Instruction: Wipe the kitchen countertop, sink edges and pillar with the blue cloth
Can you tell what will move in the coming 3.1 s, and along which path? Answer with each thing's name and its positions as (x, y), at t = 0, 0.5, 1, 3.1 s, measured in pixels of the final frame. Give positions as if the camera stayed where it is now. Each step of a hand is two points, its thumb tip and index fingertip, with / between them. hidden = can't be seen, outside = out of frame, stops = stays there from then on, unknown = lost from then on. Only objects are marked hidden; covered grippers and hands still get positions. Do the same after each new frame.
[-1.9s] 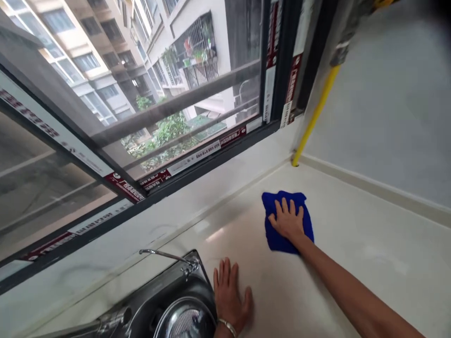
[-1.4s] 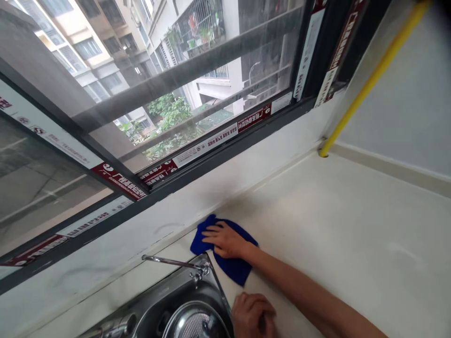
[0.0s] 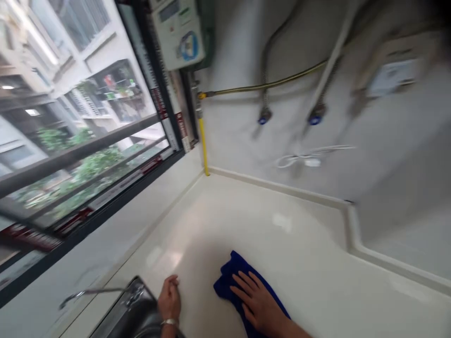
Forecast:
blue cloth: (245, 291) outside (362, 317) (329, 248)
right hand: (250, 305)/(230, 288) outside/(399, 334) (342, 301)/(356, 283) outside

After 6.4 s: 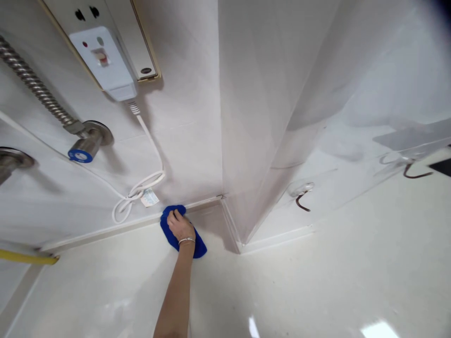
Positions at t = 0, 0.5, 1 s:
blue cloth: (183, 232) (204, 227) (216, 293)
left hand: (182, 217)/(178, 209) (213, 220)/(217, 210) (227, 285)/(229, 264)

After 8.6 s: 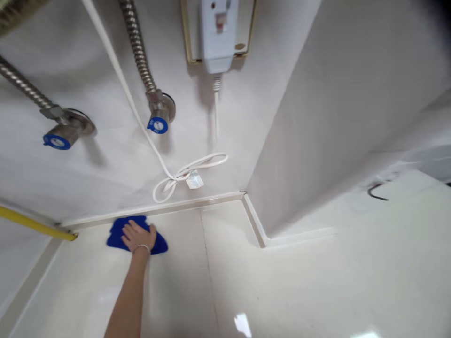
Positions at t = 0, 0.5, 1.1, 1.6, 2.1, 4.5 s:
blue cloth: (136, 236) (234, 249) outside outside outside outside
left hand: (152, 225)/(131, 223) (245, 254)/(237, 233) outside outside outside unknown

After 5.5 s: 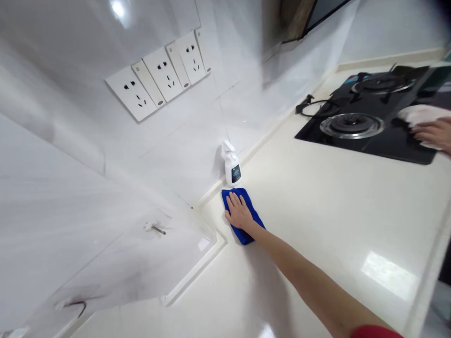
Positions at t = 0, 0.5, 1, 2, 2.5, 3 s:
blue cloth: (242, 215) (225, 219) (255, 260) (366, 322) outside outside
right hand: (226, 212)/(225, 197) (211, 220)/(203, 213) (234, 260)/(228, 239) (335, 303)/(319, 272) outside/(327, 308) outside

